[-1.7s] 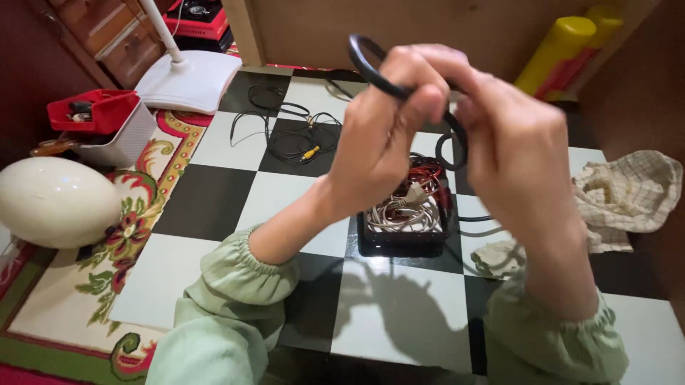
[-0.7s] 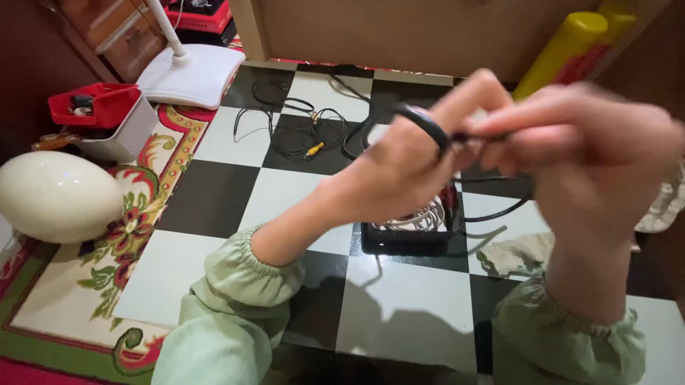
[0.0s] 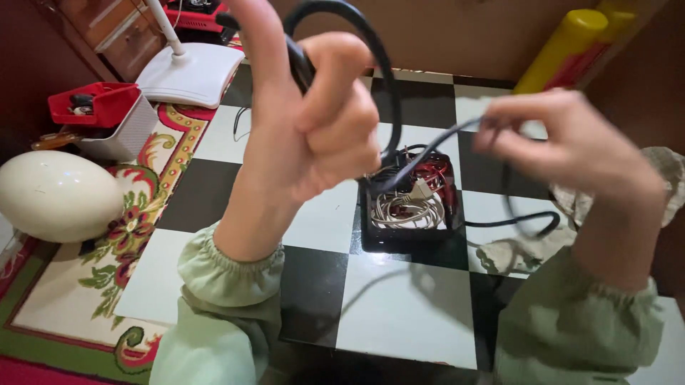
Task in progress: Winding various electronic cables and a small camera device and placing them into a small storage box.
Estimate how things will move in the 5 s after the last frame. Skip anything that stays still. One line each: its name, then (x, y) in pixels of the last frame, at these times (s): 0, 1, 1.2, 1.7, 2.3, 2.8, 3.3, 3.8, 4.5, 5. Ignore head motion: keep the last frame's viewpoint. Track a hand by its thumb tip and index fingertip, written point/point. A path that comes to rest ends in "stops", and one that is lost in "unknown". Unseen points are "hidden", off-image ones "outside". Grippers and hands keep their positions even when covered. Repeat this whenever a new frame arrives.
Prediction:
thick black cable: (369, 70) (380, 83) (338, 133) (325, 113) (398, 82) (370, 100) (357, 96) (372, 117) (415, 192) (372, 110)
left hand: (237, 12)/(309, 112) (386, 31)/(408, 61) outside/(265, 62) (234, 99)/(239, 159) (442, 75)/(454, 106) (352, 23)/(383, 55) (325, 20)/(370, 43) (385, 59)/(370, 125) (472, 148)/(472, 208) (423, 96)/(439, 116)
right hand: (488, 142)/(485, 143) (403, 153)/(412, 157) (412, 170)/(427, 187) (465, 117)/(463, 131) (458, 116)/(483, 106) (423, 136)/(432, 154) (402, 141)/(390, 157) (472, 175)/(463, 161) (458, 113)/(460, 110) (431, 132)/(457, 96)

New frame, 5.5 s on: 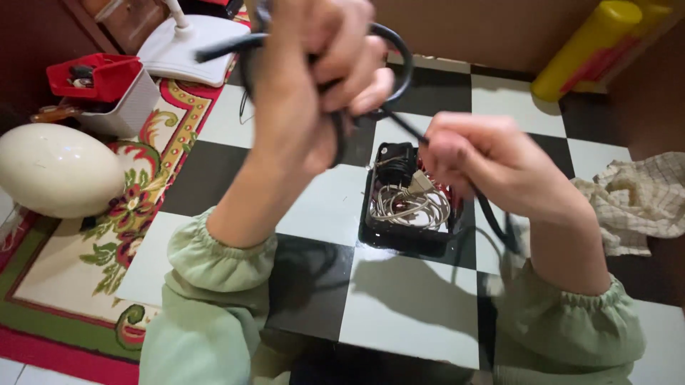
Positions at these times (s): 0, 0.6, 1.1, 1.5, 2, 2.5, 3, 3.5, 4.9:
thick black cable: (337, 75) (334, 115) (425, 153) (396, 110) (387, 97) (343, 85) (402, 120) (412, 172) (405, 66)
left hand: outside/(327, 64) (322, 6)/(317, 142) (493, 150)/(474, 182) (450, 91)/(452, 146) (408, 59)/(451, 44) outside/(329, 63) (435, 86)/(389, 155) (460, 203)/(404, 236) (393, 62)/(381, 37)
right hand: (441, 133)/(437, 162) (488, 163)/(489, 157) (502, 92)/(516, 86) (462, 115)/(476, 78) (431, 116)/(450, 56) (464, 160)/(474, 151) (477, 78)/(446, 87) (413, 189)/(388, 158) (469, 137)/(461, 141)

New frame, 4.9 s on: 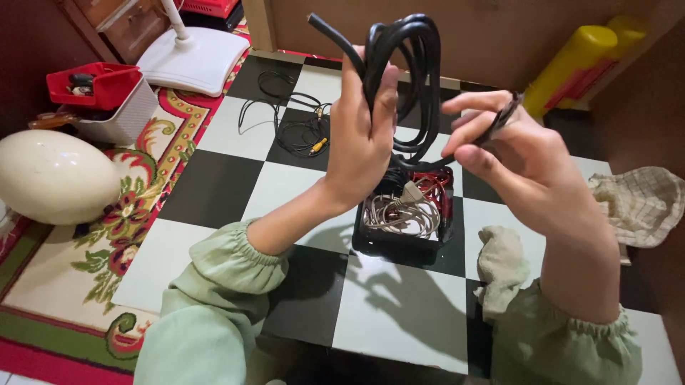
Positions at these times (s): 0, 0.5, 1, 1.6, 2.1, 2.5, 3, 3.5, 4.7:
thick black cable: (407, 80) (435, 101) (463, 126) (453, 136) (426, 120) (427, 116) (438, 181) (409, 182) (438, 168)
left hand: (395, 76)/(384, 53) (427, 103)/(418, 88) (465, 150)/(461, 101) (448, 123)/(453, 117) (420, 101)/(429, 105) (417, 98)/(417, 84) (444, 174)/(446, 171) (411, 163)/(402, 161) (440, 206)/(430, 163)
right hand: (466, 149)/(458, 152) (496, 91)/(477, 91) (473, 120)/(458, 121) (467, 154)/(447, 156) (478, 120)/(461, 128) (434, 166)/(439, 142) (461, 213)/(449, 208) (442, 189)/(437, 195) (466, 166)/(446, 165)

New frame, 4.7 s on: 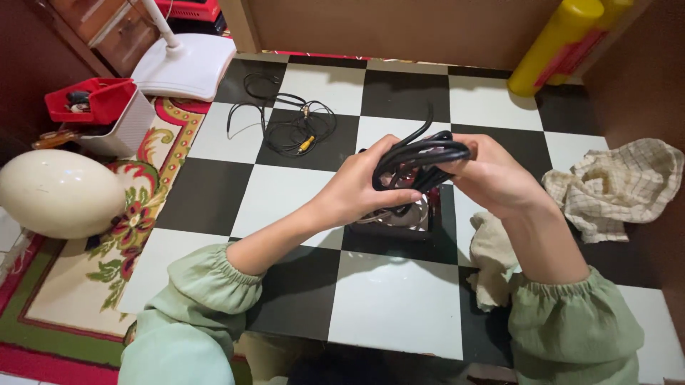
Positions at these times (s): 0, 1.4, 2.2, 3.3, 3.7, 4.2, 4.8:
thick black cable: (415, 160) (409, 149) (415, 151) (403, 189) (393, 186) stops
small black storage box: (394, 212) (394, 212) (394, 212) (394, 212) (400, 190) stops
left hand: (419, 198)/(407, 156) (403, 148)/(399, 127) (405, 155)/(395, 135) (396, 190)/(386, 167) (372, 209)/(372, 185) (367, 211)/(364, 201) (374, 193)/(377, 185)
right hand: (442, 156)/(424, 156) (431, 142)/(451, 97) (430, 155)/(435, 128) (400, 213)/(403, 159) (399, 211)/(399, 154) (415, 194)/(414, 158) (408, 201)/(400, 173)

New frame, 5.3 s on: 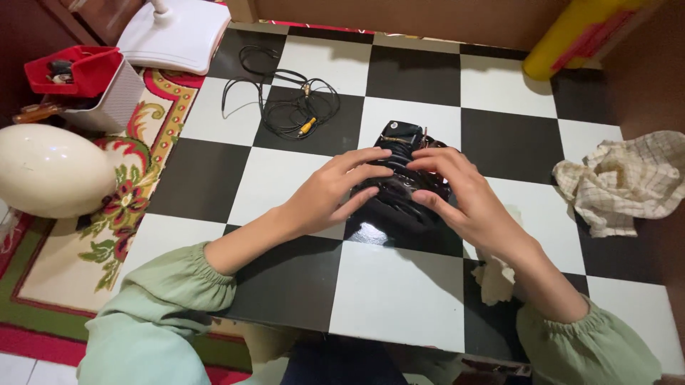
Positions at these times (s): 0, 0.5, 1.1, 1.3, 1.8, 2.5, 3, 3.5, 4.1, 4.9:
thick black cable: (399, 180) (400, 178) (405, 180) (407, 178) (439, 157) (423, 178) (413, 189) (402, 192) (404, 191) (398, 197)
small black storage box: (405, 184) (402, 187) (411, 192) (408, 196) (416, 201) (416, 201) (413, 193) (407, 189) (411, 187) (405, 197)
left hand: (374, 194)/(386, 175) (389, 194)/(389, 148) (399, 187)/(397, 153) (396, 194)/(403, 148) (428, 171)/(426, 166) (415, 176)/(407, 164) (411, 193)/(410, 162) (393, 188)/(406, 164) (379, 192)/(405, 173) (337, 152)/(342, 101)
right hand: (414, 199)/(414, 172) (408, 218)/(424, 159) (419, 200)/(421, 168) (427, 193)/(423, 163) (454, 168)/(464, 116) (437, 210)/(453, 125) (424, 217)/(436, 184) (441, 195)/(429, 172) (431, 208)/(451, 202) (474, 222)/(492, 186)

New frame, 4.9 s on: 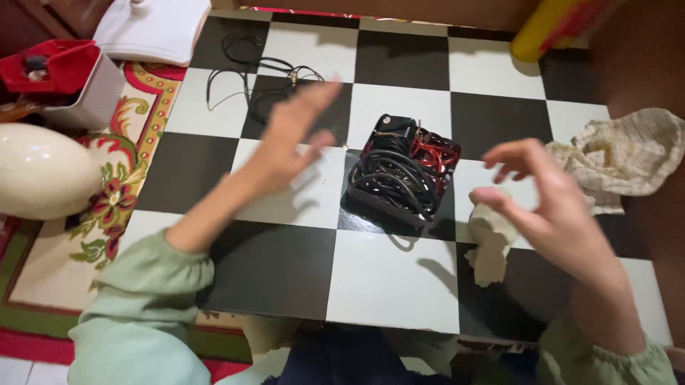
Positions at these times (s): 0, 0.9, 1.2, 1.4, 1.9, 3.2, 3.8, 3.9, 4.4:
thin black cable with yellow plug: (262, 83) (273, 106) (279, 220) (337, 330) (334, 231) (321, 254) (303, 268) (306, 263) (326, 267)
left hand: (328, 136)/(332, 83) (289, 108)/(279, 101) (295, 224)/(289, 217) (346, 301)/(351, 277) (392, 172)/(363, 152) (406, 130)/(384, 166) (392, 55)/(442, 96) (386, 57)/(419, 90) (341, 158)/(373, 200)
right hand: (469, 203)/(486, 166) (487, 171)/(487, 161) (424, 275)/(426, 237) (329, 348)/(347, 249) (471, 179)/(454, 179) (668, 27)/(595, 48) (462, 86)/(441, 32) (451, 74)/(435, 32) (430, 180)/(441, 199)

